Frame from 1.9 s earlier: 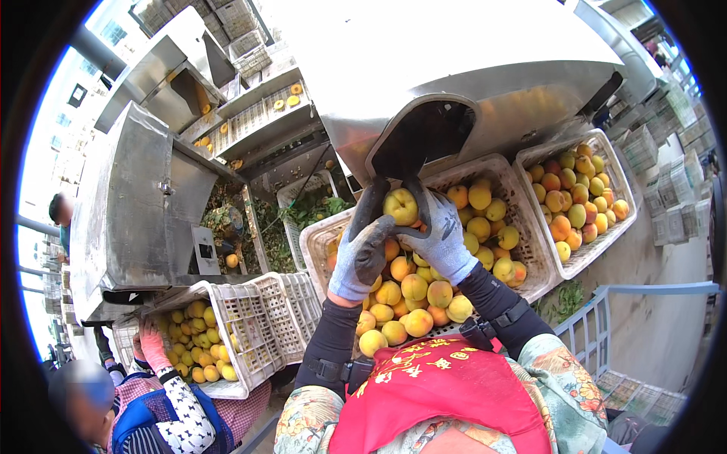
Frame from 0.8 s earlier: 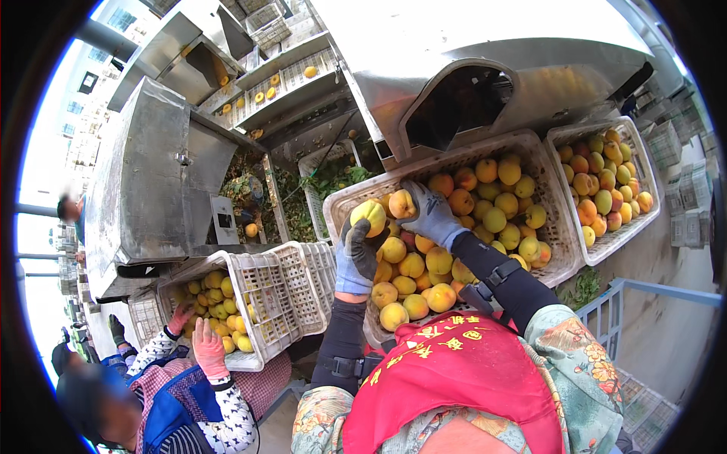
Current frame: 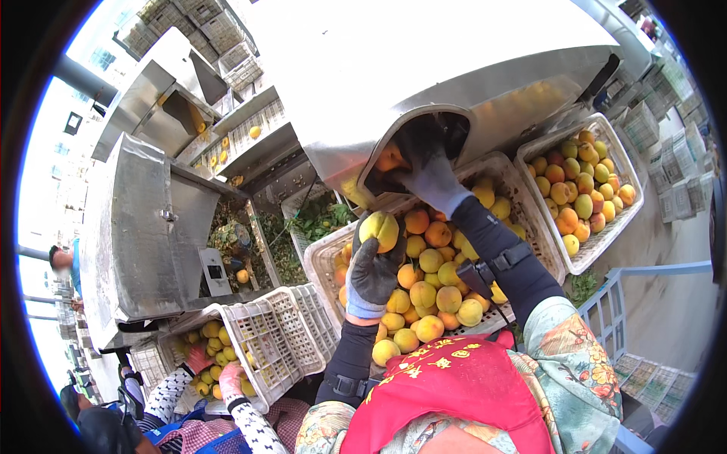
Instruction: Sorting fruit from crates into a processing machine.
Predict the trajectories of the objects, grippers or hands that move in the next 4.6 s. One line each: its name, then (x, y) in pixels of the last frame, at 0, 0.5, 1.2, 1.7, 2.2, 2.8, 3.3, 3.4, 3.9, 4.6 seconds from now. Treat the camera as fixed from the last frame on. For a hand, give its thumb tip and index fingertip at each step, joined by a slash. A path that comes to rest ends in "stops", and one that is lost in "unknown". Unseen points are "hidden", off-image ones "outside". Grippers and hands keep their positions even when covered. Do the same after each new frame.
yellow-green peach: (378, 232) (392, 205) hidden hidden hidden hidden hidden hidden hidden hidden
yellow-orange peach: hidden hidden hidden hidden (381, 235) (380, 221) (396, 228) (405, 226) (403, 210) hidden
yellow-orange peach: hidden hidden hidden hidden (396, 272) (396, 255) (406, 274) (406, 269) (396, 259) (385, 245)
left hand: (371, 243)/(372, 218) (359, 231)/(385, 218) (375, 299)/(378, 272) (381, 296)/(374, 280) (374, 245)/(385, 232) (367, 226)/(390, 220) (376, 231)/(405, 226) (388, 234)/(402, 224) (406, 247)/(393, 210) (396, 252)/(392, 224)
right hand: (393, 170)/(397, 125) (387, 231)/(404, 178) (433, 257)/(438, 232) (432, 261)/(427, 224) (420, 260)/(432, 203) (390, 150)/(412, 115) (392, 257)/(398, 200) (397, 257)/(410, 198) (399, 236)/(416, 177) (392, 263)/(386, 205)

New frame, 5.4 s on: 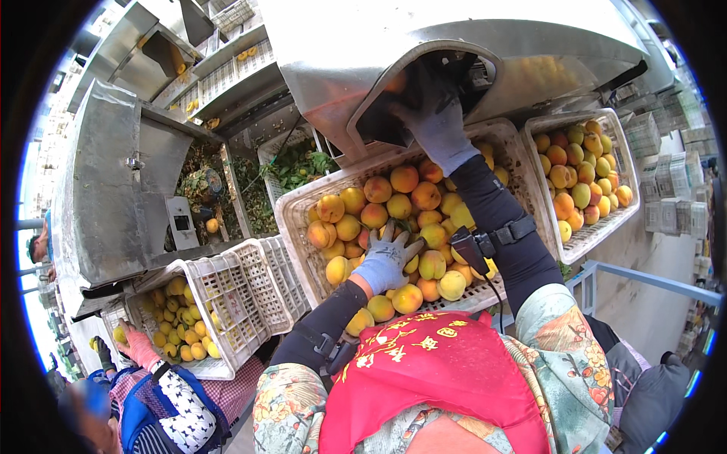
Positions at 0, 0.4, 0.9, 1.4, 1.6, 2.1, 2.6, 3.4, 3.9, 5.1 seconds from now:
orange peach: hidden (423, 191) (400, 170) (394, 128) (392, 125) hidden hidden hidden hidden hidden
red-blushed peach: hidden hidden (395, 209) (391, 211) (390, 210) (384, 192) (393, 175) hidden hidden hidden
yellow-orange peach: hidden hidden (362, 210) (358, 216) (357, 216) (346, 201) (347, 198) (360, 185) (397, 116) hidden
left hand: (405, 277)/(420, 240) (403, 277)/(409, 237) (348, 215)/(380, 186) (342, 219)/(376, 190) (342, 219)/(378, 189) (320, 206)/(361, 175) (313, 202)/(362, 167) (313, 178)/(374, 173) (386, 227)/(374, 200) (387, 224)/(386, 183)
right hand: (393, 109)/(408, 70) (418, 207)/(436, 175) (410, 192)/(400, 149) (398, 152)/(391, 111) (386, 150)/(413, 101) (394, 114)/(417, 64) (397, 207)/(409, 138) (372, 146)/(406, 79) (390, 137)/(424, 89) (399, 214)/(419, 147)

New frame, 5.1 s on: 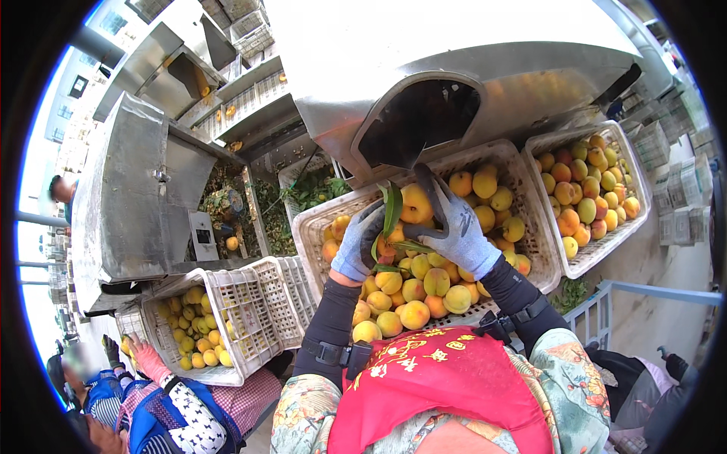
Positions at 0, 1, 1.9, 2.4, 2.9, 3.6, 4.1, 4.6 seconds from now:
yellow-orange peach: (392, 235) (380, 220) (397, 143) hidden hidden hidden hidden hidden
sprig of green leaves: (392, 208) (364, 213) (245, 230) hidden hidden hidden hidden hidden
yellow-orange peach: hidden hidden hidden hidden hidden (393, 210) (382, 222) (364, 224)
red and yellow peach: hidden hidden hidden hidden hidden hidden (435, 244) (405, 217)
left hand: (398, 242)/(397, 203) (343, 203)/(387, 185) (307, 234)/(268, 229) (389, 231)/(376, 207) (402, 232)/(401, 205) (408, 221)/(381, 199) (376, 224)/(389, 214) (336, 230)/(383, 203)
right hand: (407, 231)/(425, 169) (380, 232)/(388, 163) (387, 159)/(421, 114) (409, 240)/(417, 212) (403, 237)/(419, 178) (409, 138)/(420, 100) (439, 256)/(423, 228) (409, 246)/(418, 193)

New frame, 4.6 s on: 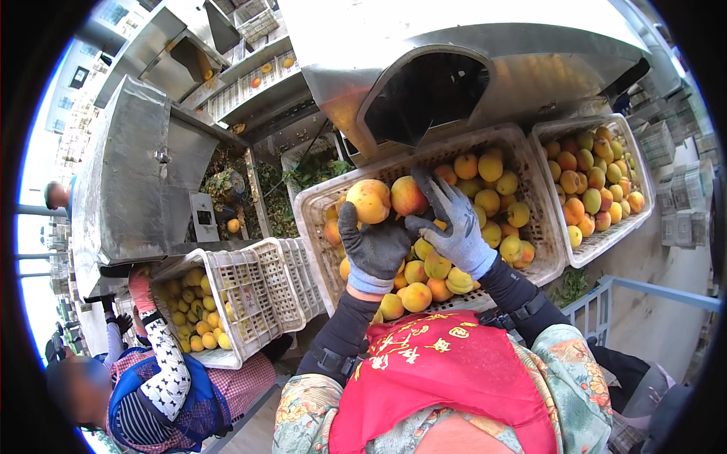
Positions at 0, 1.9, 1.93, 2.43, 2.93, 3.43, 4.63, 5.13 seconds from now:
yellow peach: hidden (444, 223) (443, 222) (414, 194) (406, 133) hidden hidden hidden
orange peach: hidden (386, 242) (386, 241) (378, 213) (372, 200) (388, 175) hidden hidden
yellow peach: hidden hidden hidden hidden hidden hidden (350, 203) (369, 189)
orange peach with a leaf: hidden hidden hidden hidden hidden hidden (382, 200) (407, 200)
left hand: (339, 206)/(387, 181) (397, 283)/(404, 250) (399, 284)/(405, 249) (348, 209)/(389, 187) (342, 194)/(377, 184) (372, 193)/(387, 174) (364, 208)/(336, 197) (340, 187)/(378, 170)
right hand: (412, 225)/(423, 171) (443, 227)/(436, 204) (445, 229)/(438, 207) (419, 219)/(420, 156) (403, 154)/(424, 106) (381, 206)/(397, 149) (380, 211)/(394, 185) (406, 230)/(417, 162)

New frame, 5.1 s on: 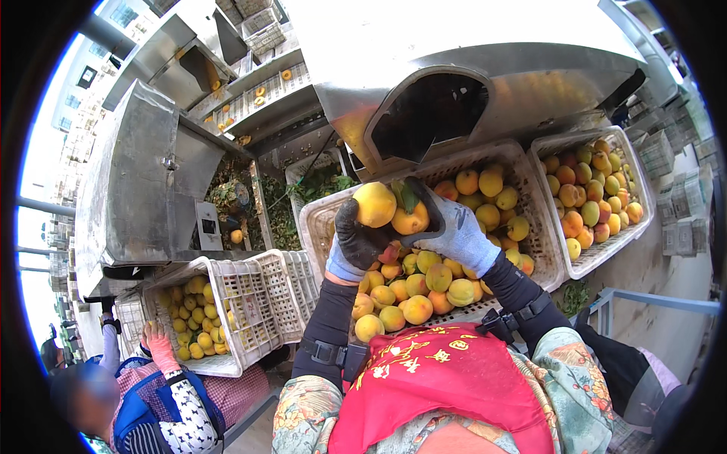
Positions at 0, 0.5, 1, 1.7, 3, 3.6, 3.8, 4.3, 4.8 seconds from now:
yellow peach: (374, 204) (368, 204) (388, 192) (405, 124) hidden hidden hidden hidden hidden
orange peach with a leaf: (410, 216) (413, 149) hidden hidden hidden hidden hidden hidden hidden
yellow-green peach: hidden hidden hidden hidden (436, 232) (421, 190) (417, 161) hidden hidden
yellow-orange peach: hidden hidden hidden hidden (395, 237) (364, 197) (363, 212) (379, 198) (412, 175)
yellow-orange peach: hidden hidden hidden hidden (403, 271) (385, 237) (383, 248) (387, 245) (404, 238)
left hand: (346, 201)/(383, 186) (348, 209)/(366, 196) (373, 204)/(395, 192) (383, 240)/(358, 219) (388, 241)/(401, 222) (356, 197)/(382, 185) (359, 217)/(373, 205) (390, 228)/(376, 198) (411, 231)/(391, 183)
right hand: (409, 245)/(420, 179) (404, 169)/(433, 126) (380, 228)/(400, 169) (422, 151)/(421, 120) (452, 206)/(429, 210) (415, 222)/(436, 161) (407, 183)/(438, 136) (396, 225)/(387, 183) (402, 205)/(430, 143)

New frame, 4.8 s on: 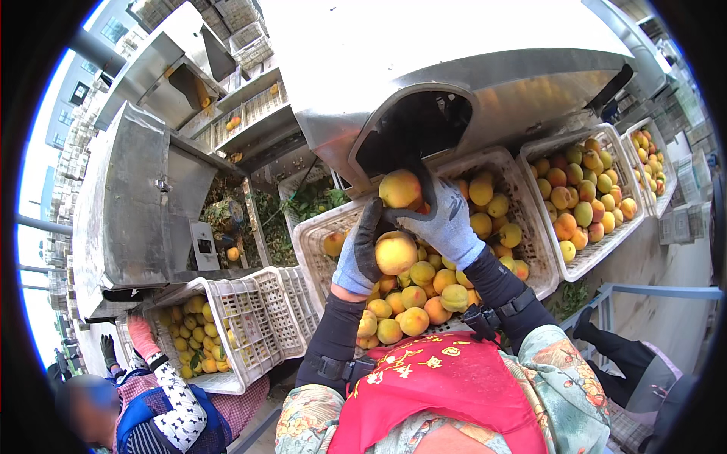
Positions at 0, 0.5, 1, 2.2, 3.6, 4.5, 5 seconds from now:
yellow-orange peach: (400, 190) (404, 179) (394, 128) hidden hidden hidden hidden
yellow-orange peach: (395, 252) (384, 242) (389, 227) hidden hidden hidden hidden
red-blushed peach: hidden hidden hidden hidden (380, 213) (398, 199) (402, 168)
yellow peach: hidden hidden hidden hidden (390, 252) (397, 247) (399, 238)
left hand: (403, 244)/(380, 198) (359, 203)/(378, 189) (360, 219)/(383, 206) (386, 276)/(380, 251) (348, 211)/(394, 212) (362, 198)/(395, 187) (367, 197)/(401, 201)
right hand: (392, 220)/(416, 157) (395, 208)/(419, 151) (382, 140)/(410, 105) (401, 231)/(407, 189) (380, 142)/(397, 99) (392, 227)/(413, 169) (403, 192)/(418, 145)

